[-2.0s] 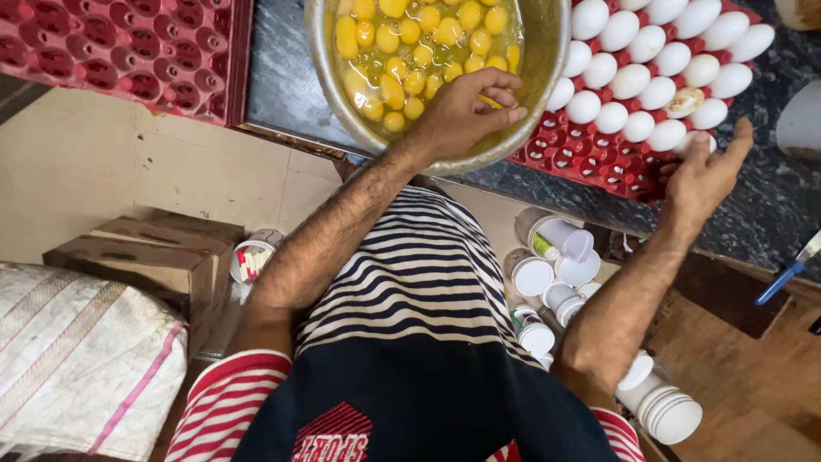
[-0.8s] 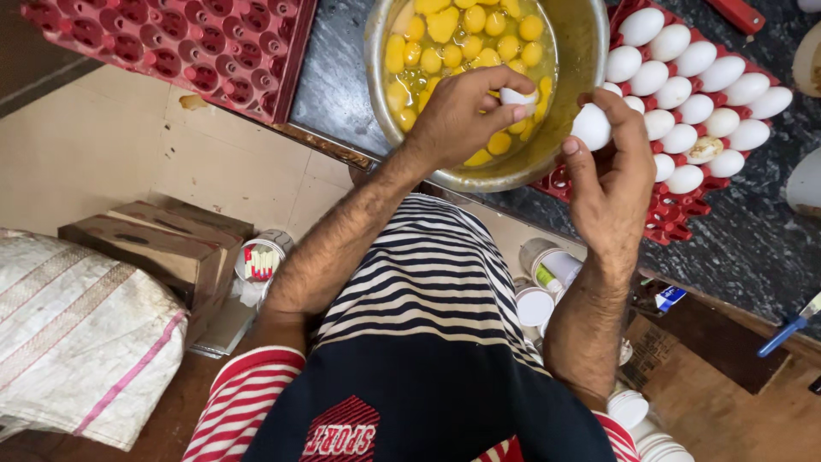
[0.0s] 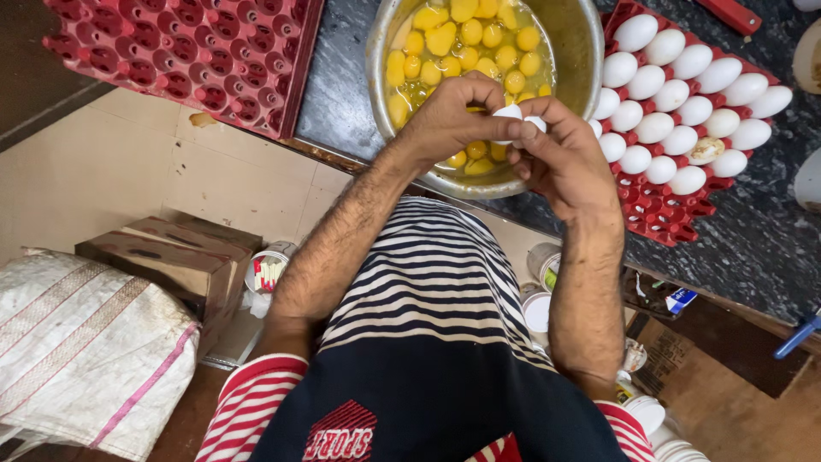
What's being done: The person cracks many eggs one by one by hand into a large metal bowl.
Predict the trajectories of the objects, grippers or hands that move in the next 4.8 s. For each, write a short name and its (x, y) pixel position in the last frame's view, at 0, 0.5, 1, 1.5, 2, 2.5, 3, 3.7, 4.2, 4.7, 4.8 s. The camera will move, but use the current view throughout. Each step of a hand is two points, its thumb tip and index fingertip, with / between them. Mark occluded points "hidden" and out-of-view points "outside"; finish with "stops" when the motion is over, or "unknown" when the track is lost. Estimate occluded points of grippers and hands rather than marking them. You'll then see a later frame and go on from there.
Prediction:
white egg: (521, 121) (656, 97) (575, 87) hidden hidden hidden hidden hidden hidden hidden hidden
white egg: (688, 180) (688, 180) (688, 180) (688, 180) (702, 179) (565, 176) (540, 128) (551, 112) (600, 128) hidden hidden
left hand: (519, 132)/(498, 132) (513, 120)/(491, 93) (520, 149)/(522, 133) (526, 137)/(531, 116) (499, 111)/(490, 67) (541, 118)/(547, 114) (541, 140)/(549, 99) (542, 123)/(539, 82) (547, 143)/(563, 99) outside outside
right hand: (524, 125)/(517, 117) (701, 116)/(664, 78) (580, 77)/(579, 80) outside (694, 180)/(753, 176) (550, 184)/(582, 154) (531, 133)/(551, 96) (552, 137)/(570, 91) (618, 143)/(621, 98) (688, 32)/outside (679, 76)/(696, 51)

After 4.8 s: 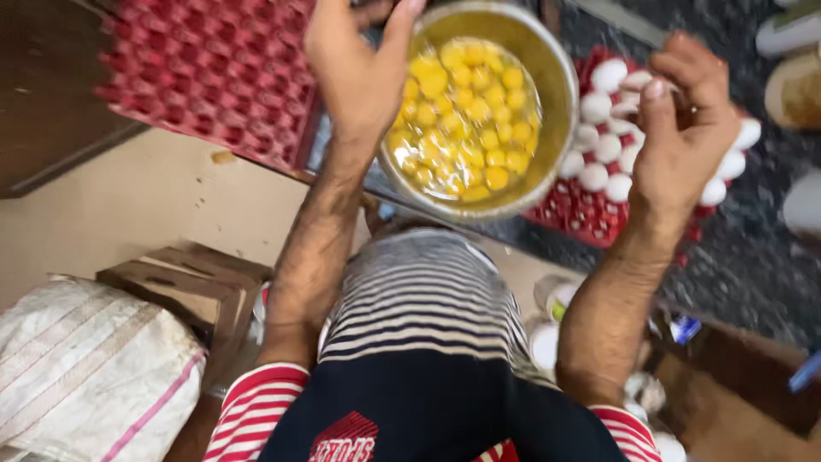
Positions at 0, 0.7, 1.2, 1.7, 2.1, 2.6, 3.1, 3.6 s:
white egg: hidden (640, 190) (542, 149) (534, 126) (572, 129) hidden hidden hidden
white egg: (620, 187) (620, 187) (620, 187) (620, 187) (620, 187) (620, 187) (630, 188) (537, 161)
left hand: (430, 3)/(406, 0) (536, 150)/(537, 142) (537, 161)/(552, 126) (531, 143)/(538, 94) (528, 138)/(534, 79) outside (527, 149)/(526, 124) (536, 173)/(550, 140)
right hand: (648, 87)/(663, 66) (620, 193)/(645, 175) (537, 162)/(557, 125) (536, 141)/(551, 110) (561, 150)/(581, 100) (649, 83)/(672, 51) (623, 194)/(653, 173) (529, 175)/(552, 138)

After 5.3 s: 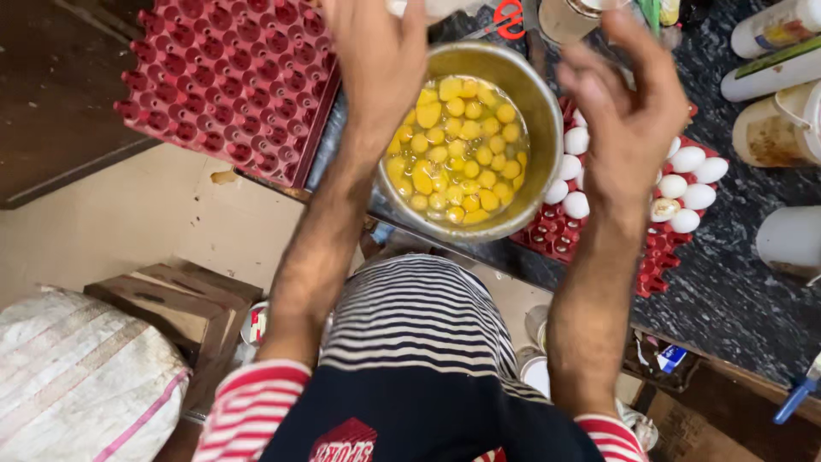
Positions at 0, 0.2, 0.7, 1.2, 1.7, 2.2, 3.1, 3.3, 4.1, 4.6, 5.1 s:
white egg: (576, 204) (570, 196) (517, 206) (495, 165) (485, 151) (515, 146) hidden hidden hidden hidden hidden
white egg: (555, 191) (555, 191) (555, 191) hidden hidden hidden (555, 186) (576, 205) (501, 169) (525, 160) hidden
left hand: (409, 19)/(385, 5) (447, 112)/(427, 67) (504, 173)/(513, 181) (500, 180)/(508, 142) (493, 163)/(496, 127) (500, 150)/(507, 111) (477, 151)/(473, 113) (509, 189)/(510, 169) (507, 182)/(513, 145) (497, 170)/(496, 125) (426, 7)/(412, 18)
right hand: (581, 97)/(611, 55) (572, 183)/(616, 168) (510, 213)/(533, 189) (495, 176)/(508, 145) (495, 163)/(503, 134) (517, 170)/(538, 132) (543, 190)/(590, 172) (568, 204)/(596, 183) (504, 182)/(516, 151) (533, 164)/(540, 156) (634, 130)/(663, 96)

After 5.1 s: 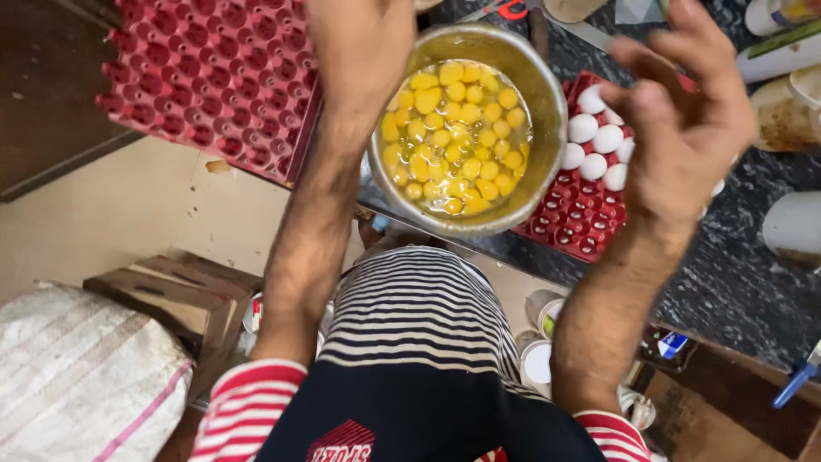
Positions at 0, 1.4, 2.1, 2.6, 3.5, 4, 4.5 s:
white egg: hidden (503, 158) (496, 152) (526, 152) hidden hidden hidden
brown-stained egg: (656, 186) (656, 186) (656, 186) (656, 186) (552, 197) (499, 203) (535, 151)
left hand: outside (509, 171)/(515, 133) (507, 169)/(508, 121) (501, 161)/(509, 105) (491, 170)/(493, 138) (516, 179)/(523, 191) (510, 168)/(518, 113)
right hand: (642, 112)/(676, 74) (501, 172)/(516, 136) (510, 172)/(516, 134) (524, 167)/(549, 133) (663, 186)/(718, 181) (499, 203)/(516, 175) (548, 174)/(565, 131)

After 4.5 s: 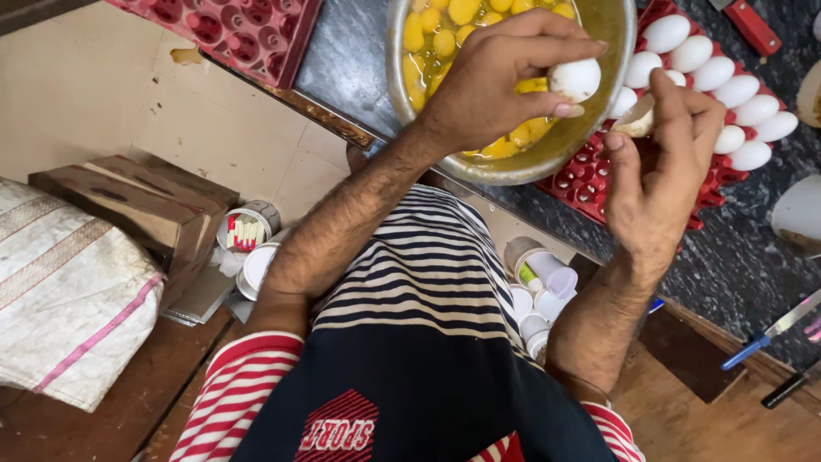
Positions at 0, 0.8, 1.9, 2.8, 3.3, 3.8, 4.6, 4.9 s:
white egg: hidden hidden (558, 134) (595, 62) hidden hidden hidden hidden
white egg: (661, 138) (661, 138) (661, 138) (661, 138) (651, 141) (570, 168) (548, 109) (570, 106)
left hand: (566, 115)/(596, 44) outside (555, 148)/(573, 105) (574, 82)/outside (497, 39)/outside (550, 120)/(557, 129) (550, 126)/(561, 74) (543, 121)/(563, 58)
right hand: (607, 128)/(647, 77) (741, 52)/(772, 9) (554, 146)/(582, 112) (629, 70)/(624, 76) (663, 135)/(697, 144) (546, 169)/(579, 144) (552, 124)/(575, 89) (567, 128)/(595, 94)

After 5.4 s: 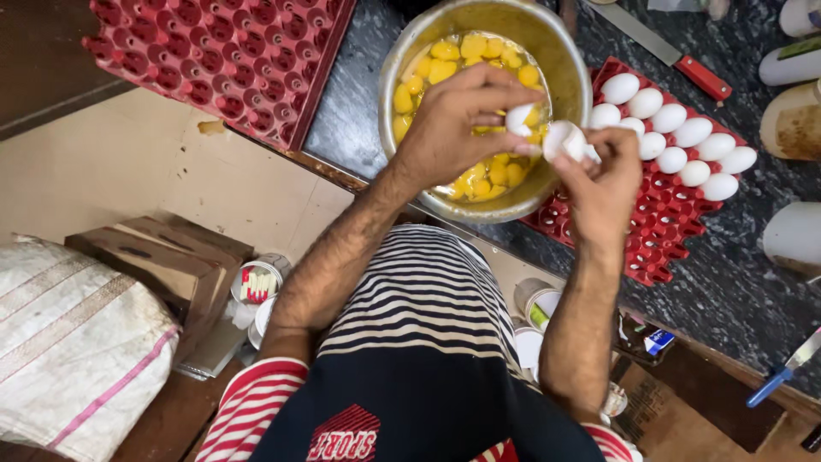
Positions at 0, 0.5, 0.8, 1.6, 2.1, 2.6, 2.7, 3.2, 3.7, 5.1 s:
white egg: (611, 159) (611, 159) (608, 162) (539, 161) (547, 136) hidden hidden hidden hidden hidden
white egg: (593, 147) (593, 147) (593, 147) (593, 147) (593, 147) (593, 147) (593, 147) (598, 186) (540, 170) hidden
right hand: (554, 157)/(585, 135) (677, 107)/(696, 84) (604, 158)/(643, 141) (534, 175)/(559, 140) (552, 160)/(562, 125) (647, 70)/(677, 29) (666, 90)/(690, 62) (595, 188)/(611, 167) (531, 181)/(554, 149) (698, 54)/outside

